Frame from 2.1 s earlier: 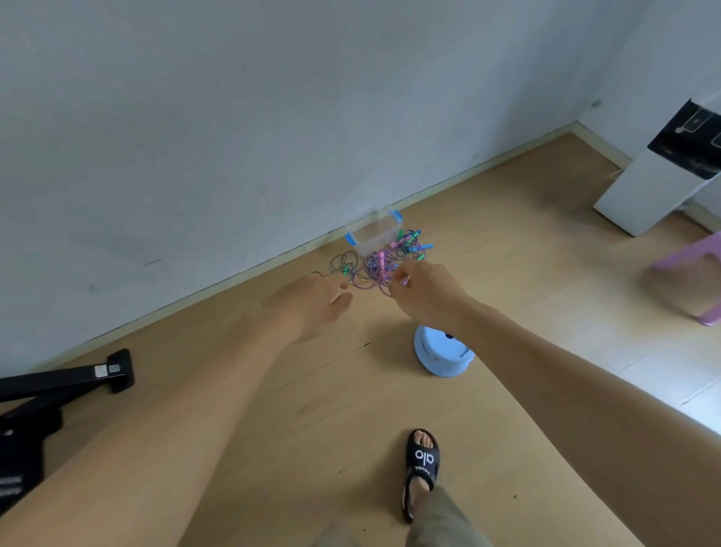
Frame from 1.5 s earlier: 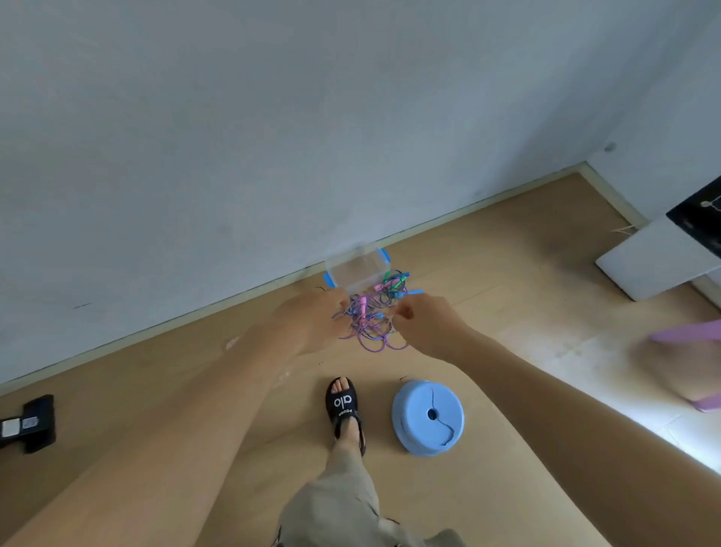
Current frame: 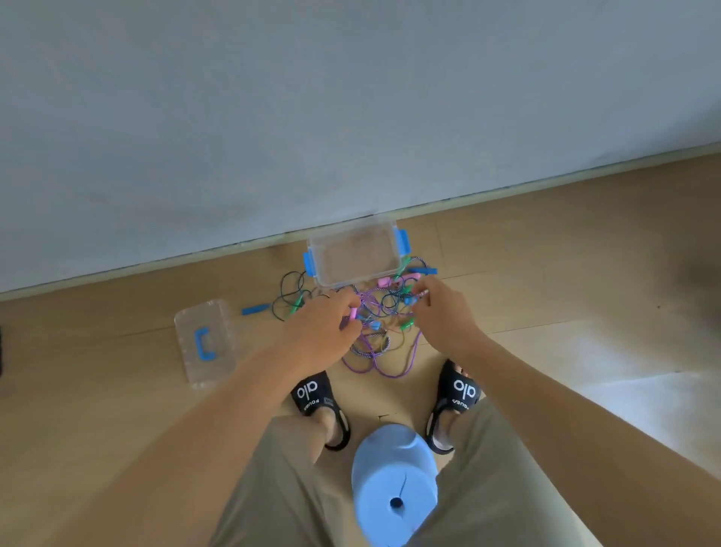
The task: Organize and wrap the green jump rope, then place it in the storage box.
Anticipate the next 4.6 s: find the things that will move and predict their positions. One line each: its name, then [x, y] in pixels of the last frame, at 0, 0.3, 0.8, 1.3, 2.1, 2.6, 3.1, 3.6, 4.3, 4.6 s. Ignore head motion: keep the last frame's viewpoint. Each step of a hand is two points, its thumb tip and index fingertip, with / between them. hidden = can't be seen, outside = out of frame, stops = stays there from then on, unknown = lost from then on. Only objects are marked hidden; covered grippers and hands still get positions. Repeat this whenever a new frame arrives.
jump rope with green handles and teal cord: [296, 299] [296, 299] [296, 299] [372, 283] [343, 277] [322, 289] [319, 302] [319, 266] [330, 278] [331, 265]
left hand: [358, 316]/[361, 301] [356, 310]/[360, 297] [362, 309]/[361, 299] [371, 306]/[368, 274] [343, 295]/[344, 303] [346, 291]/[338, 306] [353, 299]/[346, 314] [328, 294]/[324, 309] [335, 297]/[329, 312] [322, 294]/[317, 308]
right hand: [428, 298]/[413, 293] [400, 309]/[396, 296] [389, 306]/[389, 310] [372, 294]/[369, 286] [347, 286]/[352, 288] [363, 260]/[361, 261] [340, 291]/[338, 297] [383, 250]/[390, 251] [337, 294]/[340, 300] [405, 239]/[409, 255]

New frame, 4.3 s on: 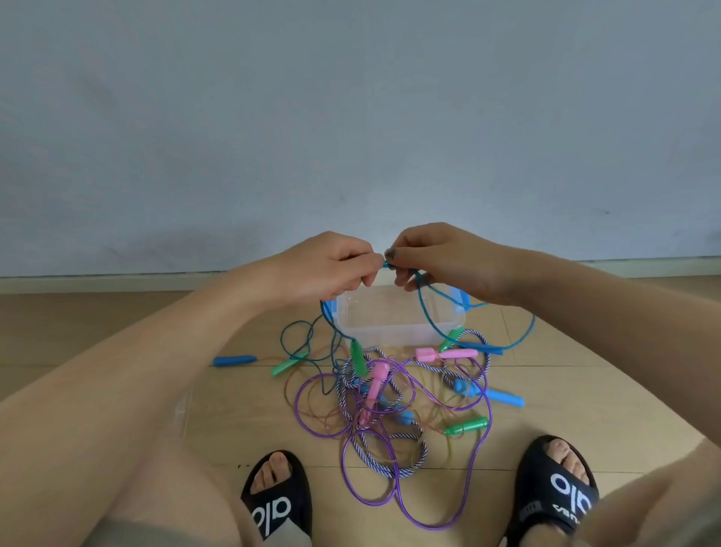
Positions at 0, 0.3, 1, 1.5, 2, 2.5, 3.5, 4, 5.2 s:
jump rope with green handles and teal cord: [358, 300] [363, 281] [370, 290] [344, 270] [340, 301] [345, 303] [345, 305] [346, 289] [343, 303]
left hand: [381, 260]/[366, 285] [358, 254]/[344, 278] [377, 255]/[363, 281] [341, 250]/[331, 276] [375, 271]/[362, 296] [370, 271]/[355, 297] [373, 277]/[357, 302] [347, 259]/[333, 288] [364, 258]/[349, 286]
right hand: [386, 255]/[388, 270] [500, 210]/[507, 234] [395, 243]/[400, 267] [482, 229]/[495, 254] [381, 266]/[384, 289] [415, 260]/[413, 274] [376, 271]/[378, 291] [539, 210]/[548, 230] [399, 242]/[382, 248]

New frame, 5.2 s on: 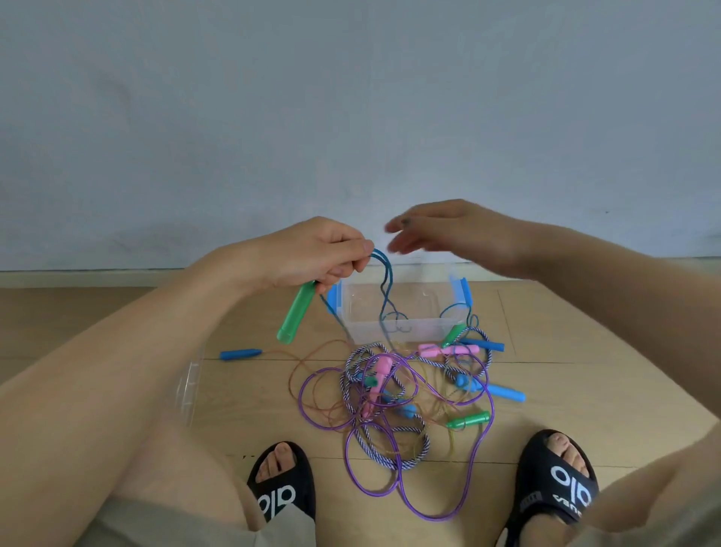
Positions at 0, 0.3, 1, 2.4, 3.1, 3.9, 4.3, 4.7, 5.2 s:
jump rope with green handles and teal cord: [349, 293] [353, 292] [349, 304] [344, 291] [378, 277] [374, 257] [367, 240] [368, 266] [387, 291]
left hand: [372, 246]/[357, 272] [372, 251]/[356, 278] [376, 250]/[360, 276] [368, 262]/[360, 283] [366, 301]/[360, 290] [361, 265]/[337, 271] [358, 252]/[331, 262] [358, 277]/[334, 289] [407, 308]/[359, 285]
right hand: [405, 231]/[389, 237] [388, 256]/[387, 272] [383, 246]/[376, 266] [402, 245]/[405, 268] [407, 231]/[399, 263] [387, 232]/[392, 268] [400, 223]/[416, 241] [392, 290]/[388, 296] [388, 296]/[410, 307]

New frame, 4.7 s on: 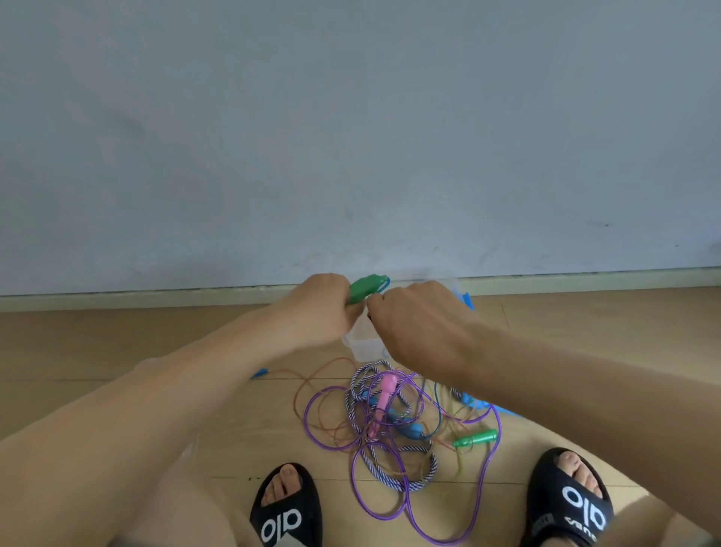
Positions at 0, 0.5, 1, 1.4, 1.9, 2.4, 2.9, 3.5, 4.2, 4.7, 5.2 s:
jump rope with green handles and teal cord: [368, 288] [387, 313] [414, 318] [398, 277] [366, 271] [398, 311] [401, 309] [414, 301] [368, 268] [383, 303] [417, 307]
left hand: [360, 298]/[336, 311] [408, 329]/[360, 307] [438, 332]/[390, 320] [422, 280]/[397, 269] [380, 275]/[350, 272] [411, 331]/[377, 312] [416, 324]/[377, 305] [414, 314]/[418, 282] [356, 280]/[357, 268] [365, 294]/[359, 294] [400, 325]/[392, 315]
right hand: [392, 311]/[388, 318] [388, 318]/[410, 329] [371, 255]/[391, 276] [399, 285]/[397, 299] [385, 282]/[402, 308] [383, 270]/[426, 295] [368, 258]/[407, 290] [408, 319]/[406, 305] [383, 286]/[389, 329] [376, 280]/[419, 297] [367, 251]/[427, 275]

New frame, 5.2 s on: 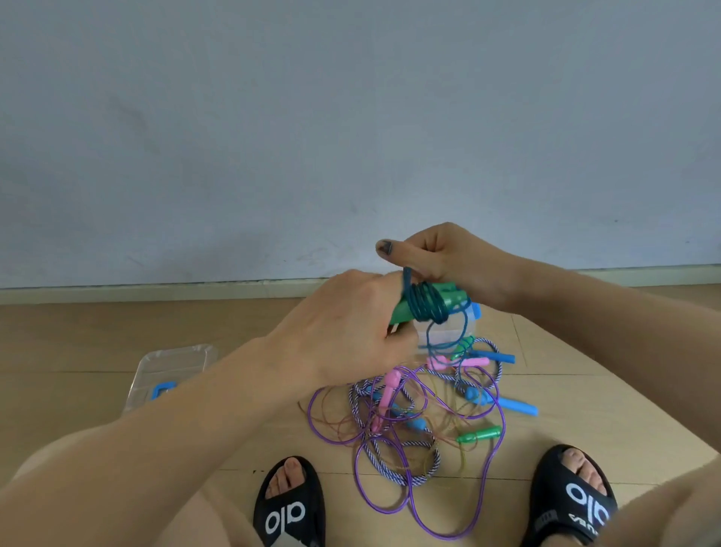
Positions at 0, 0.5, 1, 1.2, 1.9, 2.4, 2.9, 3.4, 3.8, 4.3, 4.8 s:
jump rope with green handles and teal cord: [424, 303] [404, 277] [372, 257] [374, 267] [443, 324] [414, 287] [372, 257] [380, 313] [421, 321] [390, 262] [363, 292]
left hand: [406, 321]/[399, 311] [376, 289]/[373, 279] [350, 259]/[332, 257] [338, 270]/[334, 268] [397, 330]/[393, 316] [375, 290]/[365, 280] [336, 261]/[328, 258] [313, 329]/[337, 311] [383, 319]/[383, 297] [365, 272]/[364, 257] [321, 296]/[323, 294]
right hand: [373, 245]/[434, 271] [396, 286]/[395, 283] [386, 291]/[409, 324] [390, 300]/[410, 342] [378, 262]/[441, 265] [383, 252]/[424, 273] [375, 300]/[390, 342] [382, 291]/[419, 318] [372, 267]/[432, 275] [376, 283]/[408, 300] [354, 325]/[392, 338]

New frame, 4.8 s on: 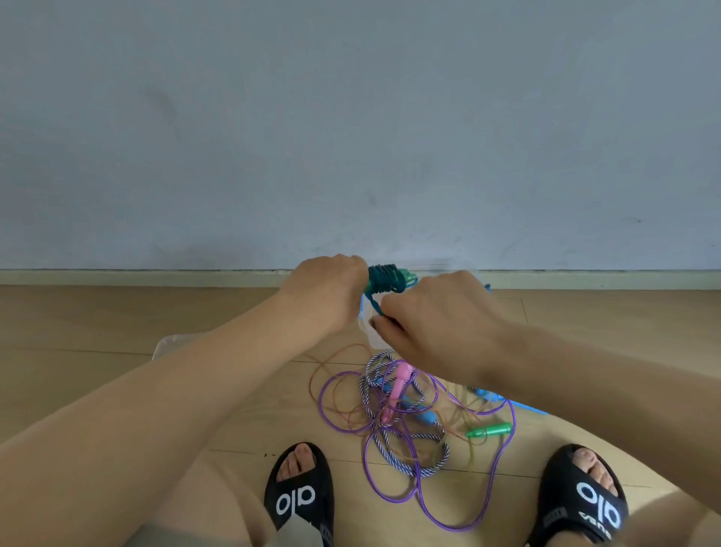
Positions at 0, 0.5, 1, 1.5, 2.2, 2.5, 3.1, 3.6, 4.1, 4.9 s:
jump rope with green handles and teal cord: [384, 280] [428, 310] [388, 290] [428, 307] [437, 319] [385, 253] [414, 321] [433, 319] [394, 296] [430, 299]
left hand: [341, 283]/[344, 282] [394, 309]/[390, 303] [362, 293]/[354, 293] [395, 309]/[393, 286] [404, 322]/[410, 290] [357, 271]/[352, 253] [368, 308]/[390, 284] [406, 326]/[412, 288] [363, 299]/[373, 277] [400, 310]/[414, 273]
right hand: [376, 311]/[413, 325] [394, 245]/[447, 253] [410, 282]/[459, 286] [395, 269]/[439, 281] [398, 299]/[426, 320] [390, 288]/[410, 336] [417, 254]/[465, 268] [426, 311]/[449, 313] [389, 293]/[442, 321] [430, 302]/[420, 307]

